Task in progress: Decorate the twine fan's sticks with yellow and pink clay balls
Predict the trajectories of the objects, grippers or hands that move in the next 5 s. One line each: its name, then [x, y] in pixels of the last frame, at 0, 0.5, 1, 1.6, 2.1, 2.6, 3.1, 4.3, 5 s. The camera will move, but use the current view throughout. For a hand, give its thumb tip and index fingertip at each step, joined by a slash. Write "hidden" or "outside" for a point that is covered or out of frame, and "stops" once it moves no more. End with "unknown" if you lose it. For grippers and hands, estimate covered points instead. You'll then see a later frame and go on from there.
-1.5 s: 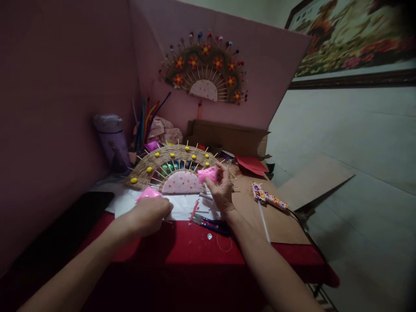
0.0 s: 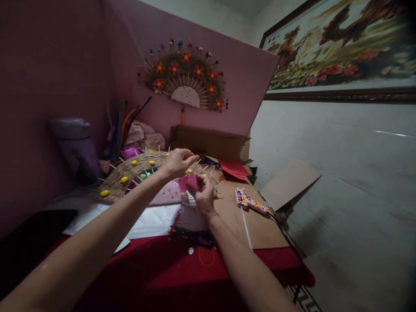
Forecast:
pink clay packet: [188, 182] [178, 184] [175, 187] [177, 191] [174, 188] [174, 188] [174, 188] [178, 183] [177, 180]
left hand: [198, 158]/[196, 162] [183, 189]/[181, 184] [178, 185]/[179, 183] [181, 190]/[180, 187] [179, 188]/[178, 184] [179, 187]/[178, 184] [178, 188]/[178, 183] [187, 189]/[181, 196] [180, 194]/[180, 201]
right hand: [186, 184]/[193, 178] [188, 183]/[189, 187] [188, 186]/[187, 192] [186, 191]/[186, 193] [185, 190]/[184, 193] [186, 190]/[184, 191] [184, 190]/[184, 192] [185, 192]/[185, 192] [182, 195]/[182, 195]

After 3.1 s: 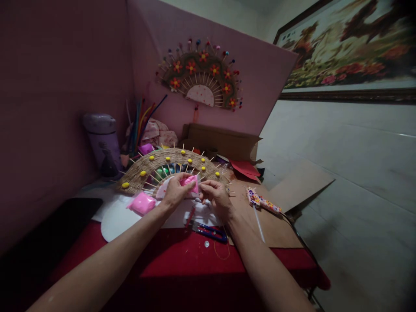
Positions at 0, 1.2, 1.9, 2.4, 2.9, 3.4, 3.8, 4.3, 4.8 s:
pink clay packet: [191, 183] [195, 178] [194, 175] [195, 175] [195, 176] [194, 175] [192, 177] [204, 181] [194, 177]
left hand: [195, 183]/[194, 178] [204, 184]/[198, 190] [197, 188]/[197, 195] [197, 186]/[197, 193] [196, 187]/[195, 194] [200, 183]/[195, 192] [195, 188]/[194, 195] stops

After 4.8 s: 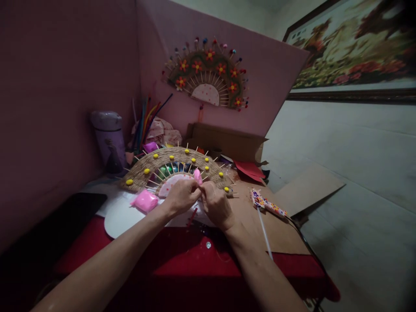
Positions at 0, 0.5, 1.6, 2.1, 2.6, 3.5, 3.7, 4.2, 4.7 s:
left hand: [199, 189]/[196, 197] [199, 188]/[198, 196] [198, 176]/[194, 181] [201, 176]/[196, 173] stops
right hand: [202, 190]/[200, 192] [203, 188]/[203, 192] [211, 187]/[201, 184] [207, 185]/[204, 176] [206, 188]/[204, 177] [207, 191]/[208, 179] [208, 191]/[207, 183] [207, 191]/[208, 178] [207, 192]/[205, 180]

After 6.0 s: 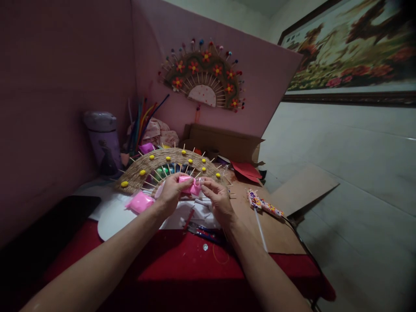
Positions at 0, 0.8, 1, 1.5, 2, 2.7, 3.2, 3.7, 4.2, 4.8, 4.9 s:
left hand: [197, 180]/[192, 180] [197, 181]/[191, 180] [197, 181]/[191, 180] [198, 182]/[192, 181] [196, 181]/[190, 180] [203, 186]/[201, 184] [202, 186]/[200, 185] [200, 183]/[198, 180] [200, 186]/[199, 181] [201, 187]/[202, 186] [201, 187]/[203, 188]
right hand: [201, 187]/[199, 185] [202, 188]/[199, 186] [203, 187]/[198, 185] [201, 185]/[198, 186] [201, 185]/[199, 185] [202, 186]/[202, 185] [202, 186]/[202, 185] [209, 182]/[209, 180] [210, 181]/[211, 178] [205, 184]/[208, 181] [205, 184]/[208, 181]

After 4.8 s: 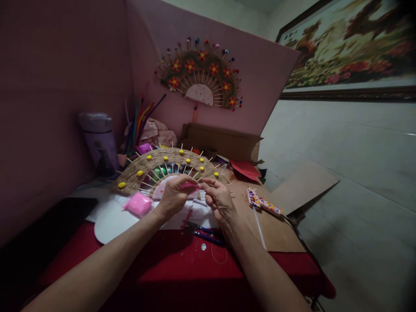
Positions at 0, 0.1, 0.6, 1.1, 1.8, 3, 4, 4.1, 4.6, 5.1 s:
left hand: [198, 186]/[199, 186] [198, 187]/[200, 187] [199, 189]/[201, 189] [198, 189]/[200, 189] [197, 188]/[198, 188] [195, 183]/[193, 182] [194, 182]/[191, 181] [193, 180]/[190, 181] [188, 173]/[189, 179] [186, 170]/[186, 175]
right hand: [202, 184]/[205, 181] [202, 183]/[205, 181] [203, 187]/[207, 184] [202, 185]/[207, 185] [204, 183]/[207, 182] [198, 184]/[200, 185] [199, 188]/[196, 188] [197, 190]/[193, 189] [192, 192]/[188, 187] [191, 194]/[188, 187]

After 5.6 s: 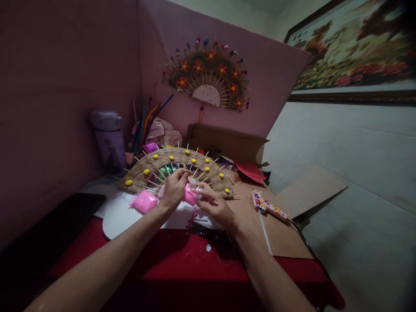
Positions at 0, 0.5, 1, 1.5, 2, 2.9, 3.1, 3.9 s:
pink clay packet: [190, 194] [195, 189] [193, 194] [197, 191] [197, 193] [198, 194] [200, 193] [198, 188]
left hand: [191, 173]/[192, 175] [196, 170]/[193, 179] [191, 175]/[190, 181] [194, 175]/[193, 181] [195, 179]/[194, 186] [192, 180]/[193, 187] [195, 180]/[195, 188] [198, 192]/[194, 183]
right hand: [196, 201]/[188, 192] [199, 197]/[194, 188] [195, 203]/[190, 196] [202, 194]/[194, 187] [197, 198]/[196, 194] [195, 198]/[196, 196] [199, 194]/[200, 194] [200, 193]/[202, 193]

